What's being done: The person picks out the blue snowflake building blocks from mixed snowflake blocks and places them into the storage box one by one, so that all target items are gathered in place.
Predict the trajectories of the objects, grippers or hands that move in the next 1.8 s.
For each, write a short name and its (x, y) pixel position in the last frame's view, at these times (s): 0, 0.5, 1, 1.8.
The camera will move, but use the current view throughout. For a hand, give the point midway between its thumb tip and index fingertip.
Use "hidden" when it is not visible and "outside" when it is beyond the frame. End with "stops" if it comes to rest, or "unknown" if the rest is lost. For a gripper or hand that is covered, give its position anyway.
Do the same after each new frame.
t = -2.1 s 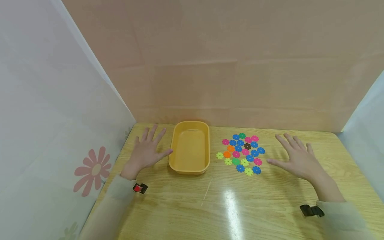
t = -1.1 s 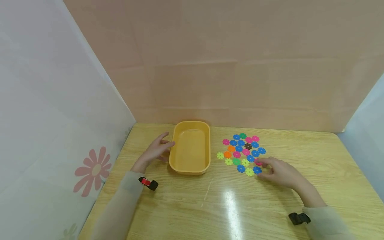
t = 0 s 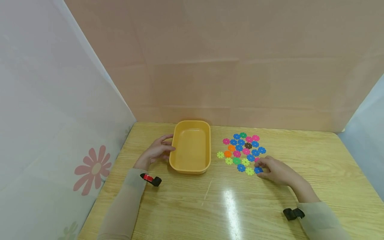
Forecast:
blue snowflake block: (259, 170) (260, 171) (259, 167) (242, 153)
right hand: (261, 174) (262, 174) (260, 169) (244, 156)

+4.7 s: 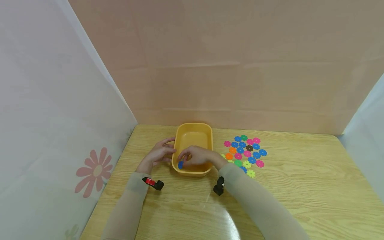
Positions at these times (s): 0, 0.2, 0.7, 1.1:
right hand: (183, 165) (183, 164) (186, 160) (192, 156)

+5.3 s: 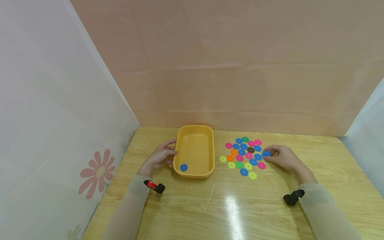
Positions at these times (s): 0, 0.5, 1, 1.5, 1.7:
blue snowflake block: (266, 154) (265, 153) (262, 151) (253, 149) (247, 148)
right hand: (268, 156) (268, 154) (266, 152) (258, 149) (253, 149)

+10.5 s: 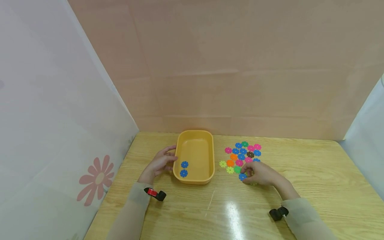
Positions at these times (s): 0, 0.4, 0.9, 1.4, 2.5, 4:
blue snowflake block: (242, 177) (242, 177) (241, 177) (239, 176) (224, 159) (193, 147)
right hand: (246, 180) (246, 181) (245, 180) (242, 179) (227, 161) (195, 149)

